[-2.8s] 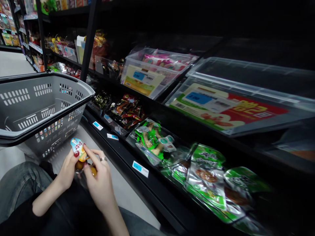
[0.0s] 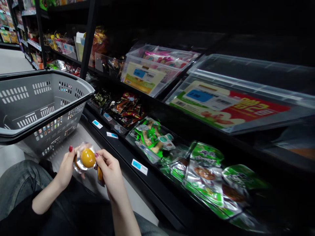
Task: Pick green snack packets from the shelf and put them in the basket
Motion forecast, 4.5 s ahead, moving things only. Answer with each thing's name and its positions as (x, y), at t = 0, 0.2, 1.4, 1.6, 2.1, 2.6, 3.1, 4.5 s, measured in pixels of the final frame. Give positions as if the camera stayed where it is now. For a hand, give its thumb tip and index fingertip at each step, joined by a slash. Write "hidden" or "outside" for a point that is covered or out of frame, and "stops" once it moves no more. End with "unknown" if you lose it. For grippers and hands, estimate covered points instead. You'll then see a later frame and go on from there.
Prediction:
tea egg packet: (87, 159) (88, 160) (92, 165) (93, 161) (88, 153) (63, 97) (86, 82) (96, 157)
tea egg packet: (100, 175) (99, 175) (107, 180) (113, 173) (107, 176) (112, 170) (135, 176) hidden
left hand: (77, 147)/(90, 149) (83, 150)/(93, 146) (92, 161)/(93, 166) (90, 157)/(91, 163) (79, 149)/(79, 156) (69, 95)/(66, 96) (93, 85)/(95, 65) (86, 149)/(98, 167)
right hand: (94, 153)/(93, 160) (92, 153)/(90, 158) (94, 165)/(93, 167) (104, 152)/(104, 162) (103, 151)/(100, 160) (106, 151)/(105, 160) (134, 149)/(122, 157) (109, 154)/(99, 152)

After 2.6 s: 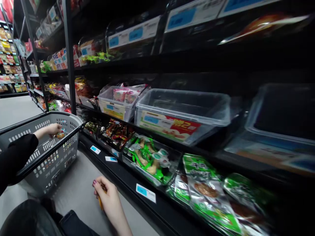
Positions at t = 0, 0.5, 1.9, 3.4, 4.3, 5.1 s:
tea egg packet: (60, 134) (68, 130) (85, 186) (80, 190) (81, 192) (80, 186)
tea egg packet: (101, 199) (115, 200) hidden (97, 201) (97, 202) (84, 202)
left hand: (64, 132)/(63, 133) (71, 131)/(73, 118) (77, 179)/(88, 196) (66, 182)/(87, 183) (68, 178)/(88, 183) (81, 185)/(83, 177)
right hand: (93, 179)/(95, 189) (111, 174)/(106, 183) (95, 182)/(88, 180) (87, 187)/(89, 190) (87, 186)/(90, 192) (80, 192)/(77, 199)

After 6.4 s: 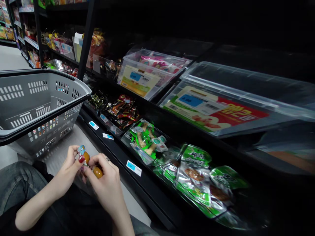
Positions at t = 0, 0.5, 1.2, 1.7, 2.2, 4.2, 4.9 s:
tea egg packet: (84, 157) (92, 155) (91, 156) (92, 156) (87, 159) hidden hidden
tea egg packet: (97, 172) (104, 178) (104, 178) (105, 177) (99, 179) (90, 163) (89, 161)
left hand: (84, 153)/(85, 152) (82, 154)/(89, 146) (83, 152)/(90, 148) (84, 154)/(89, 146) (90, 169)/(90, 149) unknown
right hand: (86, 165)/(90, 169) (99, 155)/(101, 161) (98, 154)/(99, 160) (98, 154)/(100, 159) (93, 156)/(87, 156) (100, 153)/(94, 151) (101, 159)/(93, 156)

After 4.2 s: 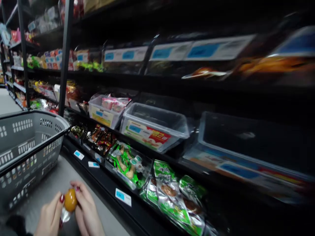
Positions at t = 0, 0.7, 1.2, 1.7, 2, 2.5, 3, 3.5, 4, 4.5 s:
tea egg packet: (70, 201) (69, 198) (60, 196) (63, 196) (66, 190) (69, 200) (68, 203) (71, 206) (69, 195) (69, 196)
right hand: (78, 188)/(74, 186) (80, 194)/(73, 192) (75, 195)/(69, 190) (70, 195)/(71, 204) (62, 201)/(60, 208) (78, 189)/(76, 189) (75, 189)/(75, 198) (75, 190)/(72, 195) (77, 191)/(80, 197) (76, 191)/(79, 201)

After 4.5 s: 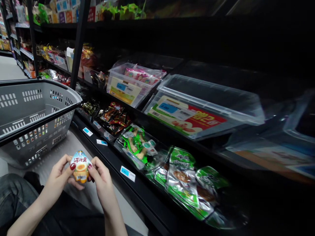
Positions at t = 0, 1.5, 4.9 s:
strip of pink snack packets: (144, 75) (144, 75) (167, 59)
left hand: (77, 163)/(77, 168) (77, 166)/(77, 166) (146, 63)/(144, 60)
right hand: (88, 163)/(90, 172) (83, 163)/(80, 172) unknown

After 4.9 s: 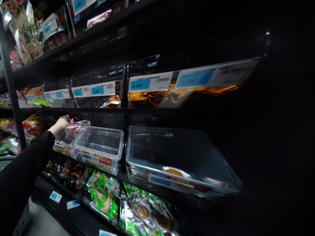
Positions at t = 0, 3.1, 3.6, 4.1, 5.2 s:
strip of pink snack packets: (75, 128) hidden outside outside outside

